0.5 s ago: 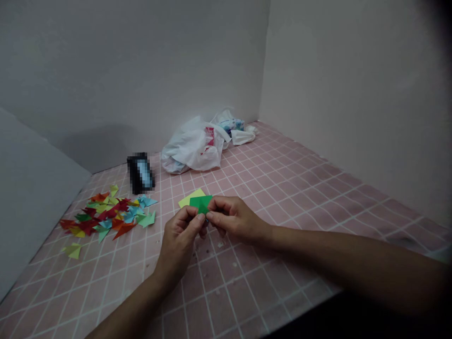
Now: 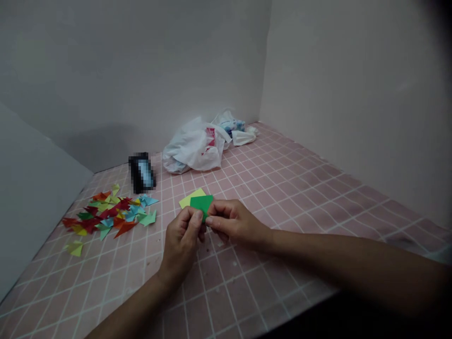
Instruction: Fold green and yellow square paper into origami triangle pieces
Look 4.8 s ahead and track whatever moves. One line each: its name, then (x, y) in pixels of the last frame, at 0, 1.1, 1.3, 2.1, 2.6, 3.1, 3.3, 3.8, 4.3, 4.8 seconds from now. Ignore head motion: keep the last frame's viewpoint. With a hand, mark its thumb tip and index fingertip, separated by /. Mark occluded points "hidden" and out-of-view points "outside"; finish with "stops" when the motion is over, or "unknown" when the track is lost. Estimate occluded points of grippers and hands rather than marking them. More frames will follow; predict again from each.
folded green origami paper: (204, 216) (204, 204) (202, 207) (204, 209) (204, 212) stops
left hand: (202, 210)/(203, 225) (200, 207)/(204, 216) (202, 206)/(205, 211) (203, 208)/(204, 210) (203, 209)/(207, 206) (201, 210)/(205, 208) (201, 211)/(206, 209) (202, 215)/(196, 208) (195, 219)/(191, 207) (197, 222)/(198, 211)
right hand: (206, 219)/(213, 225) (206, 206)/(211, 214) (208, 208)/(211, 215) (207, 204)/(211, 213) (207, 205)/(209, 215) (207, 208)/(209, 216) (206, 208)/(209, 217) (207, 208)/(209, 209) (208, 214)/(208, 213) (207, 217)/(207, 217)

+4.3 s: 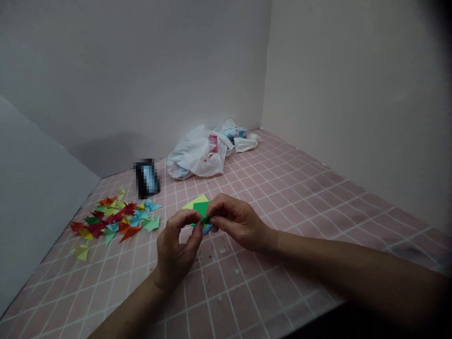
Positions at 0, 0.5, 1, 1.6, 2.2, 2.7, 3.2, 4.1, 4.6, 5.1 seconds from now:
left hand: (198, 225)/(194, 214) (200, 228)/(201, 217) (201, 222)/(201, 216) (200, 224)/(202, 218) (200, 224)/(205, 219) (203, 228)/(206, 225) (201, 227)/(205, 227) (202, 227)/(204, 230) (202, 224)/(205, 226) (203, 224)/(207, 223)
right hand: (210, 220)/(211, 220) (210, 224)/(210, 224) (212, 222)/(208, 219) (209, 226)/(207, 222) (212, 227)/(207, 221) (216, 221)/(210, 227) (215, 227)/(206, 233) (212, 224)/(208, 221) (209, 226)/(208, 217) (207, 224)/(207, 215)

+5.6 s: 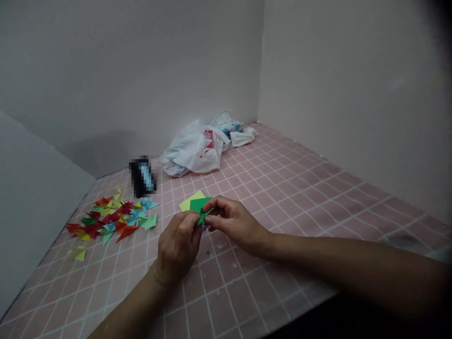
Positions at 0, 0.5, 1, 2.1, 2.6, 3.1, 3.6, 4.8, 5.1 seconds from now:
left hand: (199, 221)/(201, 217) (200, 220)/(202, 215) (199, 218)/(202, 216) (204, 216)/(202, 213) (202, 214)/(203, 214) (203, 214)/(203, 214) (201, 215)/(202, 213) (195, 208)/(200, 212) (196, 210)/(199, 212)
right hand: (203, 221)/(203, 213) (202, 221)/(206, 214) (205, 219)/(209, 217) (209, 218)/(209, 215) (210, 217)/(209, 215) (209, 215)/(205, 215) (208, 213)/(210, 217) (206, 212)/(213, 209) (205, 211)/(212, 207)

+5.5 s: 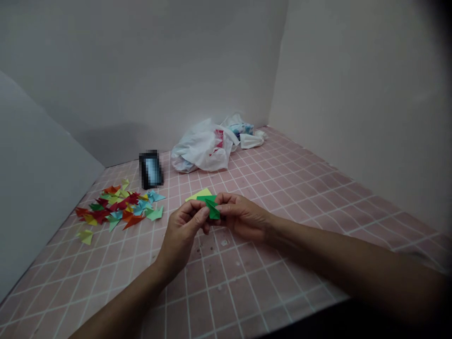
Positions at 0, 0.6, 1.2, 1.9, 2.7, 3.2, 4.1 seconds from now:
right hand: (214, 209)/(220, 207) (213, 212)/(220, 209) (215, 209)/(222, 208) (214, 208)/(222, 206) (216, 213)/(220, 209) (218, 208)/(219, 212) (213, 211)/(216, 216)

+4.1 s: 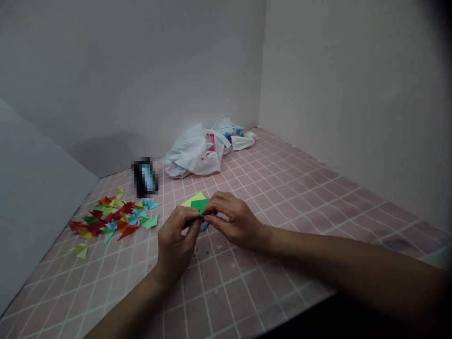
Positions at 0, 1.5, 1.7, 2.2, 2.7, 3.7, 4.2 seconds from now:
folded green origami paper: (202, 214) (206, 210) (207, 212) (206, 210) (205, 213) (208, 218) (206, 223)
left hand: (200, 219)/(203, 219) (196, 218)/(199, 218) (200, 218)/(205, 221) (197, 216)/(200, 216) (198, 213)/(199, 210) (201, 213)/(202, 212) (204, 220)/(203, 214)
right hand: (204, 216)/(207, 220) (216, 201)/(216, 208) (215, 208)/(212, 203) (215, 208)/(210, 205) (209, 206)/(218, 212) (205, 211)/(208, 216) (206, 219)/(209, 220)

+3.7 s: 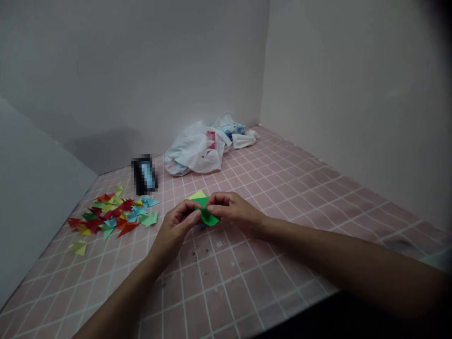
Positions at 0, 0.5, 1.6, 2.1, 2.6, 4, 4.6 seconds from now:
folded green origami paper: (208, 217) (207, 221) (204, 221) (205, 225) (206, 229) (207, 217) (208, 220)
right hand: (205, 210)/(209, 214) (207, 217)/(209, 219) (203, 213)/(208, 219) (202, 219)/(212, 222) (206, 219)/(214, 224) (209, 216)/(213, 220) (209, 216)/(210, 215)

